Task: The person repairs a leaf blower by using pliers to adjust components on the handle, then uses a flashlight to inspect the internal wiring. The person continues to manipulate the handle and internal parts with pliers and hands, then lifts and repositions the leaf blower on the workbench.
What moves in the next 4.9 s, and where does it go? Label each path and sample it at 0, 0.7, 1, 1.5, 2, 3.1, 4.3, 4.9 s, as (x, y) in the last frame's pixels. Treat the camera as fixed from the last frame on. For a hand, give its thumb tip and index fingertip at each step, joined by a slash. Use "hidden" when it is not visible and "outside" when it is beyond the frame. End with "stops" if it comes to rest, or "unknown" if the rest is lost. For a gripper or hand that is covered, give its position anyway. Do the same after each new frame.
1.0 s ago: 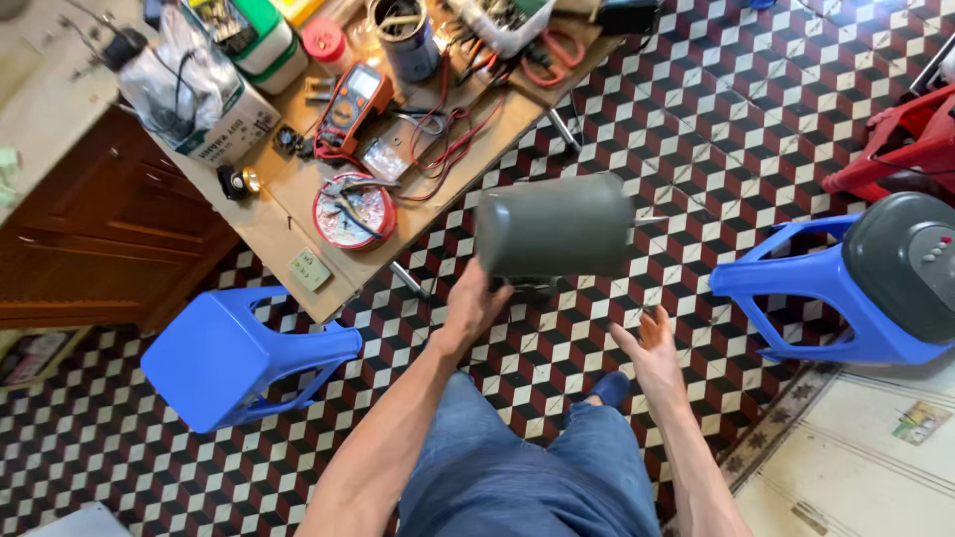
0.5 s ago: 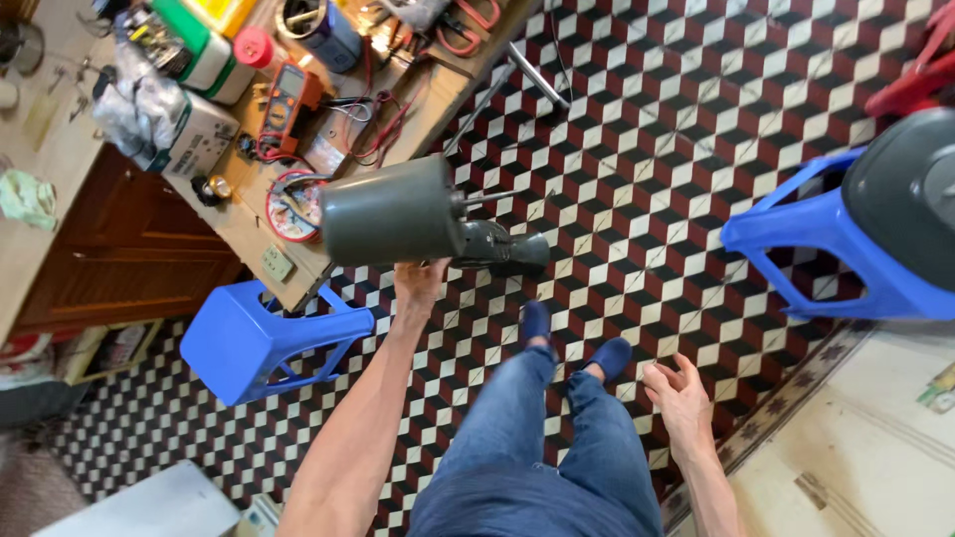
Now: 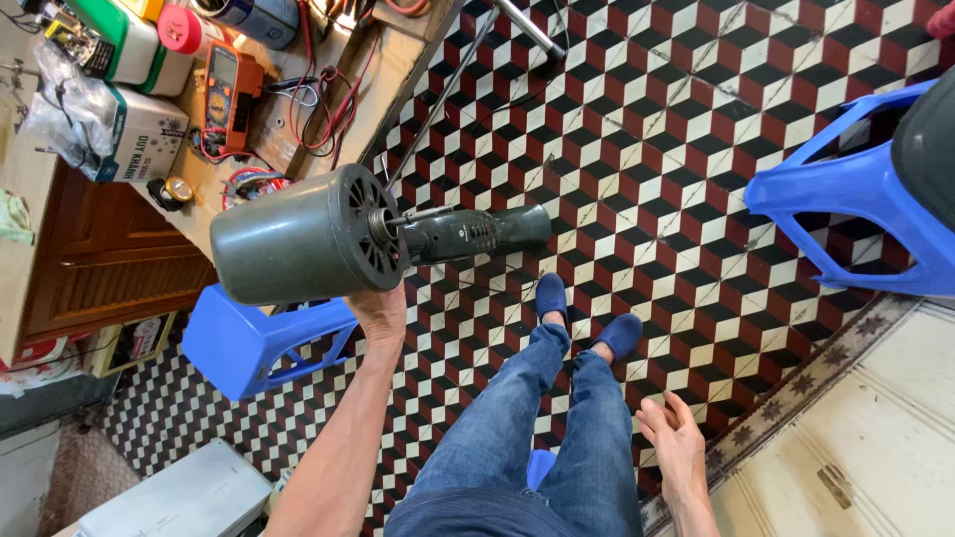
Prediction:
dark gray-green leaf blower: (336, 234) (337, 260) (398, 246) (430, 259) (423, 296) (358, 301) (474, 273) (404, 239)
blue-handled pliers: (257, 182) (257, 182) (257, 182) (257, 182) (257, 182) (196, 233) (325, 322) (392, 320)
left hand: (396, 257)/(376, 241) (397, 280)/(380, 269) (375, 346)/(363, 328) (372, 325)/(378, 313) (308, 309)/(322, 320) (184, 237)/(188, 220) (386, 263)/(405, 245) (362, 271)/(390, 241)
right hand: (649, 400)/(669, 398) (628, 385)/(646, 372) (527, 377)/(547, 336) (399, 300)/(413, 271) (393, 311)/(424, 288) (255, 357)/(282, 335) (303, 332)/(312, 337) (371, 323)/(391, 317)

